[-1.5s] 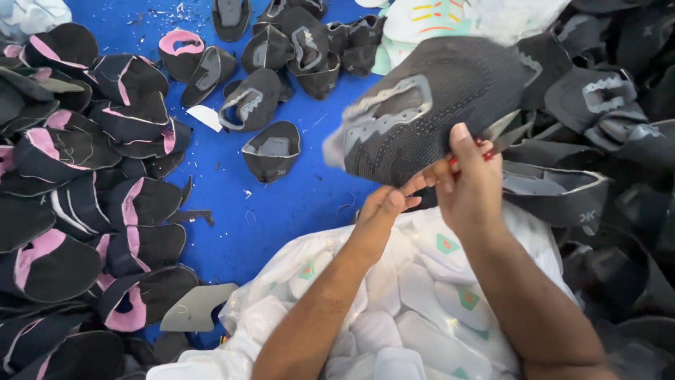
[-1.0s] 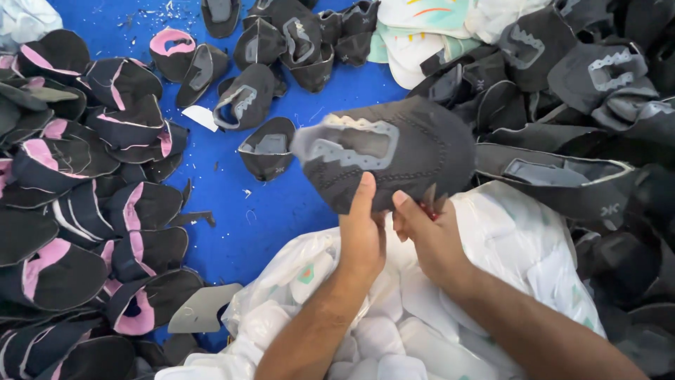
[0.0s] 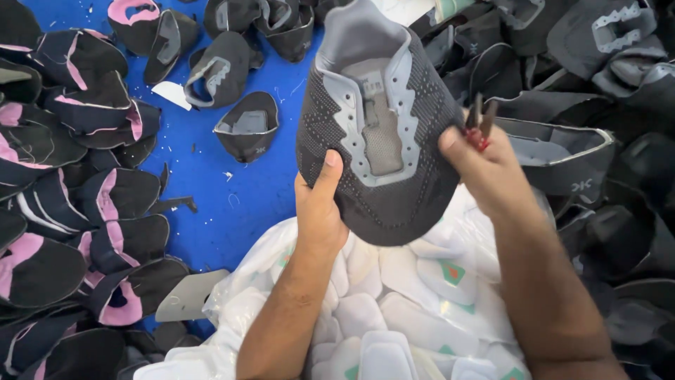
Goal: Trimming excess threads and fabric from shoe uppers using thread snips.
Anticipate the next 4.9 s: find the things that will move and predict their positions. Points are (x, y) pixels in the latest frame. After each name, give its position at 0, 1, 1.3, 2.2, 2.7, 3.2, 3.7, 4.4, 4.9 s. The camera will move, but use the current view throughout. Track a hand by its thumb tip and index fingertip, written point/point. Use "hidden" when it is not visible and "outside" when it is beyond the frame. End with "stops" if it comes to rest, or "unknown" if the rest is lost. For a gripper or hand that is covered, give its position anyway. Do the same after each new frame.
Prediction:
dark gray knit shoe upper: (378, 125) (341, 132) (345, 132) (345, 130) (356, 125) (360, 124) (362, 125) (400, 137) (368, 167)
red-handled thread snips: (478, 129) (417, 175) (420, 172) (406, 176) (408, 173) (438, 150) (492, 124) (516, 125) (430, 136)
left hand: (335, 156)/(341, 129) (312, 149)/(315, 132) (320, 152)/(323, 136) (326, 157)/(328, 143) (343, 163)/(344, 148) (339, 162)/(340, 148) (326, 170)/(319, 139) (358, 185)/(360, 157) (326, 187)/(363, 169)
right hand: (446, 138)/(434, 113) (413, 190)/(432, 178) (416, 185)/(435, 174) (397, 193)/(422, 172) (394, 195)/(420, 173) (425, 167)/(432, 168) (482, 160)/(469, 137) (487, 141)/(455, 121) (407, 153)/(397, 152)

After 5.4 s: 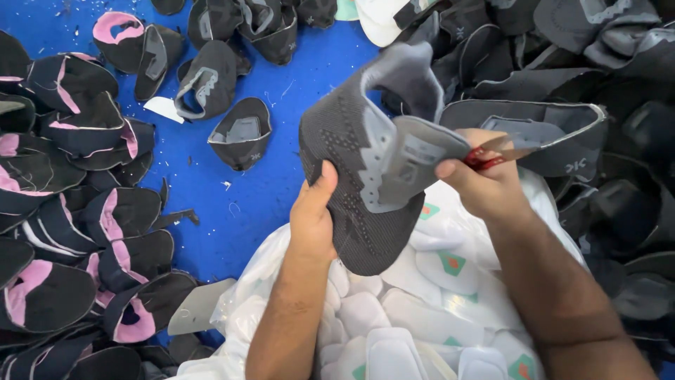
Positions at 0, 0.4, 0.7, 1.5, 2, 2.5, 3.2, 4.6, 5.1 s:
dark gray knit shoe upper: (369, 164) (385, 216) (371, 207) (347, 194) (351, 200) (351, 196) (356, 173) (369, 185) (351, 197)
red-handled thread snips: (490, 154) (487, 128) (471, 138) (423, 133) (415, 147) (427, 136) (414, 150) (427, 142) (418, 155)
left hand: (328, 167)/(351, 140) (319, 200)/(355, 163) (285, 193)/(332, 150) (247, 197)/(299, 134) (260, 204)/(307, 135) (260, 197)/(307, 140) (347, 209)/(360, 164) (334, 210)/(354, 165) (268, 192)/(303, 140)
right hand: (445, 165)/(437, 145) (455, 132)/(434, 121) (436, 141)/(422, 132) (424, 142)/(433, 140) (406, 162)/(419, 153) (422, 153)/(429, 156) (405, 166)/(420, 156) (423, 161)/(434, 159) (407, 172)/(424, 155)

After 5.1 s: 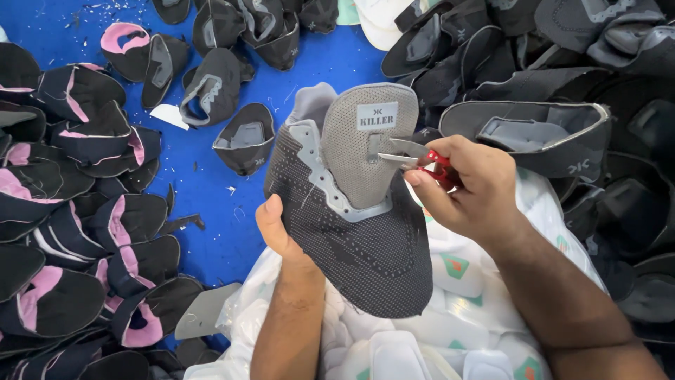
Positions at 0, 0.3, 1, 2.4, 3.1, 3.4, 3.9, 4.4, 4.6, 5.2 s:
dark gray knit shoe upper: (353, 201) (352, 200) (382, 208) (364, 193) (381, 193) (364, 177) (362, 187) (354, 163) (357, 171) (338, 182)
red-handled thread snips: (420, 158) (422, 160) (428, 156) (433, 147) (556, 115) (463, 143) (438, 135) (446, 137) (445, 152) (407, 174)
left hand: (271, 197)/(305, 144) (269, 196)/(302, 137) (316, 190)/(351, 151) (311, 195)/(334, 153) (369, 210)/(385, 190) (360, 203)/(373, 167) (372, 253)/(377, 175) (328, 222)/(370, 163) (309, 220)/(362, 162) (259, 200)/(304, 145)
right hand: (409, 175)/(426, 158) (408, 176)/(428, 157) (419, 169)/(428, 164) (430, 164)/(439, 165) (513, 104)/(519, 112) (418, 145)/(437, 106) (398, 172)/(411, 107) (426, 155)/(416, 158) (425, 170)/(436, 190) (392, 179)/(375, 147)

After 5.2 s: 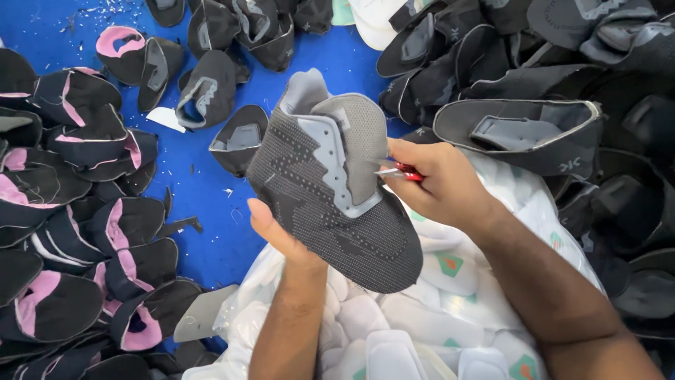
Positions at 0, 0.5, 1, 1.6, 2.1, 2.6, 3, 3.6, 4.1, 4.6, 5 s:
dark gray knit shoe upper: (332, 182) (356, 183) (329, 131) (373, 124) (358, 132) (348, 157) (333, 153) (336, 147) (337, 148) (354, 146) (338, 144)
red-handled thread snips: (401, 172) (407, 159) (405, 172) (460, 99) (452, 135) (412, 162) (418, 123) (384, 157) (386, 160) (399, 164) (386, 159)
left hand: (254, 201)/(298, 146) (280, 165)/(341, 137) (347, 239)/(375, 143) (294, 182)/(295, 125) (304, 188)/(330, 139) (305, 156)/(335, 137) (300, 154)/(323, 133) (318, 157)/(316, 136) (324, 158)/(319, 138) (345, 173)/(345, 161) (330, 164)/(326, 146)
right hand: (386, 178)/(368, 146) (384, 165)/(402, 157) (373, 213)/(375, 126) (435, 119)/(411, 103) (424, 146)/(422, 130) (384, 179)/(384, 177) (439, 139)/(412, 146) (373, 176)/(400, 160) (373, 180)/(398, 157) (381, 176)/(393, 150) (376, 175)/(399, 165)

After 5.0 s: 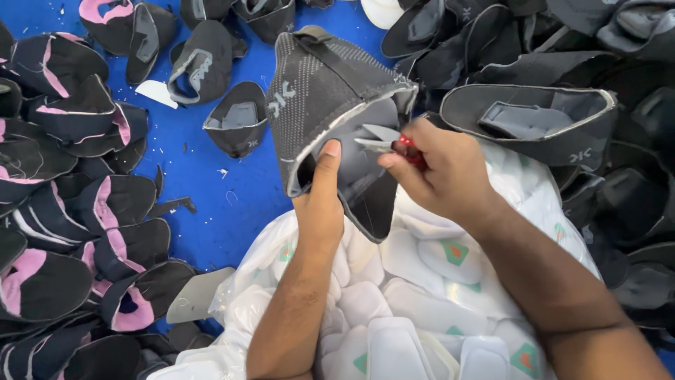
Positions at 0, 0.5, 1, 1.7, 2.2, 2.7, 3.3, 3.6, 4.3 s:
dark gray knit shoe upper: (343, 127) (379, 137) (340, 128) (356, 132) (337, 130) (348, 134) (343, 135) (351, 130) (348, 131)
red-handled thread snips: (393, 144) (401, 137) (408, 130) (394, 149) (403, 135) (389, 146) (401, 141) (388, 147) (381, 148)
left hand: (333, 147)/(329, 128) (368, 182)/(359, 153) (326, 148)/(327, 122) (342, 144)/(336, 119) (321, 140)/(315, 108) (327, 140)/(321, 112) (321, 140)/(313, 111) (331, 138)/(323, 112) (322, 141)/(324, 117)
right hand: (382, 161)/(407, 151) (393, 171)/(386, 141) (400, 148)/(414, 150) (382, 168)/(416, 154) (397, 149)/(414, 143) (383, 163)/(407, 148) (392, 157)/(415, 154) (380, 163)/(409, 153) (376, 158)/(400, 157)

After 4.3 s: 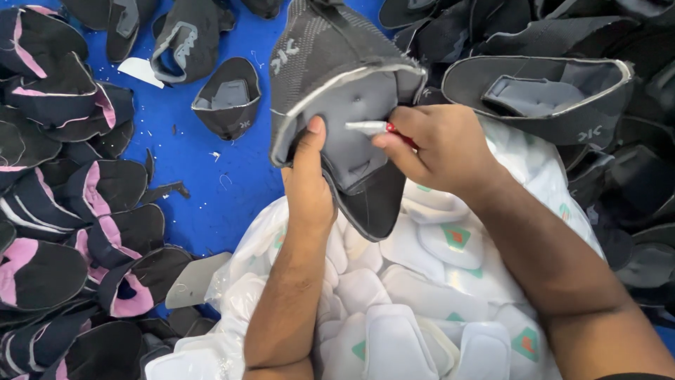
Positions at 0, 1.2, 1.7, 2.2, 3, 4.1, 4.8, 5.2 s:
dark gray knit shoe upper: (346, 111) (279, 84) (285, 85) (293, 85) (290, 88) (244, 93) (313, 87) (285, 85)
red-handled thread snips: (382, 129) (390, 108) (380, 125) (382, 121) (374, 139) (510, 45) (451, 89) (424, 110)
left hand: (318, 123)/(320, 96) (296, 119)/(280, 92) (297, 117)/(280, 90) (310, 117)/(295, 86) (306, 119)/(291, 90) (271, 128)/(271, 98) (352, 133)/(338, 104) (312, 149)/(293, 100)
right hand: (376, 140)/(403, 138) (377, 130)/(405, 111) (370, 148)/(395, 120) (370, 145)/(396, 123) (363, 160)/(392, 141) (463, 53)/(467, 52) (437, 72)/(429, 80) (387, 114)/(402, 112)

